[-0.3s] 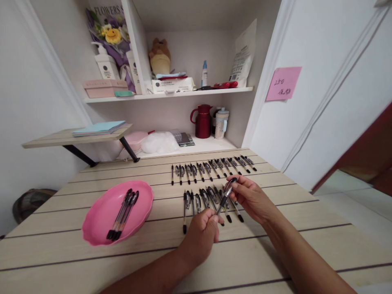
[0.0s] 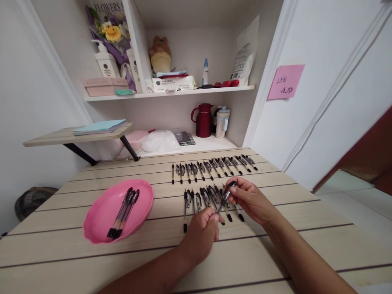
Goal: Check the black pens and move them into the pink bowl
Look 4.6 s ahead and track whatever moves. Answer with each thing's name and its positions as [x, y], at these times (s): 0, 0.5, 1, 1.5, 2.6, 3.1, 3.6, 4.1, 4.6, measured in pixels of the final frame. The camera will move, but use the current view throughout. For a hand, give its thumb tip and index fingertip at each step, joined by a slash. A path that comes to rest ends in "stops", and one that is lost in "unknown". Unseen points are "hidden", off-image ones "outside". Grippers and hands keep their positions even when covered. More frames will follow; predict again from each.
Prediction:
black gel pen: [222, 205] [218, 206] [216, 200] [125, 204] [129, 213] stops
black gel pen: [238, 213] [238, 213] [238, 213] [238, 213] [233, 202] [216, 224] [210, 215] [217, 214] [219, 212]
clear and black pen cap: [230, 188] [224, 194] [226, 191] [130, 193] hidden hidden hidden hidden hidden
left hand: [217, 216]/[223, 224] [215, 215]/[220, 224] [210, 209]/[214, 214] [120, 210]/[121, 216] [195, 221]/[199, 225] [215, 207]/[217, 214] [212, 214]/[216, 223] [217, 218]/[221, 227] [217, 219]/[222, 229]
right hand: [230, 189]/[228, 186] [224, 199]/[219, 193] [235, 186]/[226, 179] [243, 182]/[236, 181] [240, 210]/[243, 215] [229, 216]/[232, 225] [240, 202]/[238, 192] [233, 187]/[231, 185] [228, 193]/[227, 194]

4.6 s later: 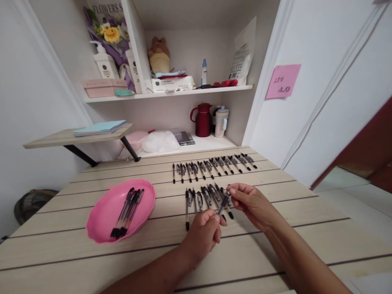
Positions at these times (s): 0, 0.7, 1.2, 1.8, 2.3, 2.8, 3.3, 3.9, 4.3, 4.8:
black gel pen: [220, 209] [221, 210] [222, 209] [221, 210] [222, 210] [219, 207] [216, 204] [216, 202] [214, 202] [212, 193]
clear and black pen cap: hidden hidden hidden hidden hidden [232, 191] [234, 177] [224, 184] [221, 190] [223, 184]
left hand: [219, 217]/[224, 226] [219, 217]/[224, 227] [219, 218]/[224, 227] [219, 218]/[224, 226] [219, 218]/[224, 226] [216, 215]/[222, 223] [213, 212]/[219, 220] [213, 211]/[218, 219] [212, 211]/[217, 219] [205, 202]/[209, 205]
right hand: [229, 191]/[228, 192] [231, 190]/[226, 192] [229, 195]/[227, 196] [229, 195]/[227, 194] [231, 192]/[228, 197] [233, 180]/[232, 184] [230, 181]/[231, 182] [222, 188]/[221, 185] [218, 195]/[216, 192] [232, 180]/[225, 178]

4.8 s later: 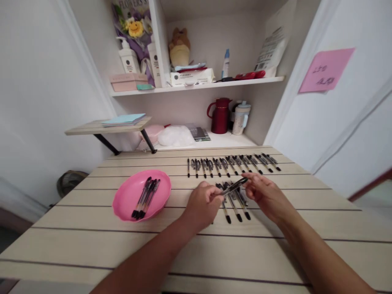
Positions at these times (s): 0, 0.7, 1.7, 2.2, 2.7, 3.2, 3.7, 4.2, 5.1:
black gel pen: [229, 189] [148, 191] [151, 198] stops
black gel pen: [243, 205] [243, 205] [243, 205] [267, 197] [266, 192] [264, 190] [264, 185] [258, 191] [256, 205]
clear and black pen cap: [240, 182] [152, 183] hidden hidden hidden hidden hidden hidden hidden
left hand: [221, 197]/[225, 200] [147, 195]/[145, 197] [255, 221]/[251, 221] [252, 221]/[249, 221] [247, 216]/[248, 216] [245, 212]/[249, 206] [232, 196]/[234, 192] [227, 201]/[229, 198] [242, 215]/[248, 212]
right hand: [252, 179]/[244, 176] [255, 177]/[250, 179] [242, 194]/[245, 193] [251, 191]/[251, 193] [252, 204]/[245, 204] [260, 192]/[261, 193] [269, 175]/[270, 174] [264, 182]/[260, 177] [255, 186]/[250, 177]

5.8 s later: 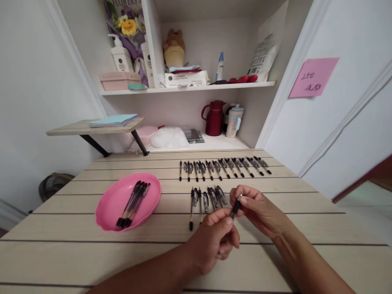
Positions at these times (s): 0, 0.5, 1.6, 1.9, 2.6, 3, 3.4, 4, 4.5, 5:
black gel pen: [231, 216] [231, 215] [230, 215] [228, 212] [222, 210] [224, 210] [225, 209] [222, 208] [222, 205] [161, 176]
clear and black pen cap: hidden hidden hidden hidden [248, 192] [249, 181] [239, 187] [232, 194] [230, 194] [169, 167]
left hand: [233, 218]/[241, 217] [232, 217]/[240, 215] [231, 216]/[238, 216] [229, 213]/[236, 215] [227, 213]/[230, 209] [229, 215]/[233, 211] [229, 214]/[233, 212] [223, 213]/[230, 217] [221, 213]/[228, 212] [159, 182]/[163, 183]
right hand: [239, 200]/[237, 201] [241, 199]/[233, 194] [238, 201]/[238, 202] [235, 199]/[233, 198] [243, 192]/[248, 191] [248, 182]/[246, 181] [237, 191]/[237, 189] [228, 199]/[226, 195] [228, 198]/[224, 194] [243, 188]/[233, 187]

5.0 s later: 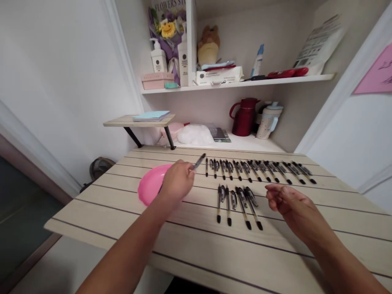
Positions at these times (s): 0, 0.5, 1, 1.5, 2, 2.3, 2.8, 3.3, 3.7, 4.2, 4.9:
black gel pen: [194, 167] [170, 181] [174, 188] stops
black gel pen: [254, 211] [254, 211] [254, 211] [258, 200] [237, 196] [232, 196] [254, 202] [256, 203] [257, 202] [256, 201] [260, 202]
clear and black pen cap: [200, 159] [175, 175] hidden hidden hidden hidden hidden hidden hidden hidden hidden
left hand: [193, 172]/[194, 174] [175, 184]/[173, 185] [227, 208]/[230, 213] [247, 209]/[250, 213] [236, 186]/[236, 191] [234, 186]/[237, 191] [252, 206]/[258, 214] [252, 208]/[259, 217] [251, 207]/[259, 214] [254, 208]/[255, 219] [257, 208]/[264, 216]
right hand: [282, 190]/[269, 188] [280, 187]/[269, 187] [256, 203]/[267, 217] [257, 205]/[266, 217] [263, 197]/[264, 191] [257, 204]/[257, 191] [276, 188]/[273, 186] [274, 189]/[271, 190] [267, 193]/[265, 195] [266, 192]/[265, 198] [270, 194]/[264, 193]

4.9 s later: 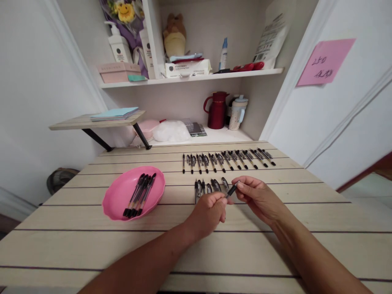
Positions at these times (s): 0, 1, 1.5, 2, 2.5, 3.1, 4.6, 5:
black gel pen: [227, 196] [228, 195] [228, 196] [228, 196] [226, 196] [213, 182] [215, 184] [212, 179]
clear and black pen cap: [225, 184] [225, 184] [225, 184] [225, 184] [225, 184] [225, 179] [221, 175] [218, 172]
left hand: [227, 200]/[234, 206] [226, 199]/[235, 204] [227, 201]/[236, 204] [227, 200]/[235, 204] [226, 200]/[232, 206] [212, 188]/[218, 190] [214, 191]/[219, 198] [209, 186]/[214, 188]
right hand: [237, 185]/[233, 184] [239, 185]/[234, 180] [238, 186]/[239, 186] [237, 187]/[234, 184] [238, 186]/[236, 185] [224, 183]/[226, 177] [218, 180]/[216, 179] [228, 170]/[220, 171]

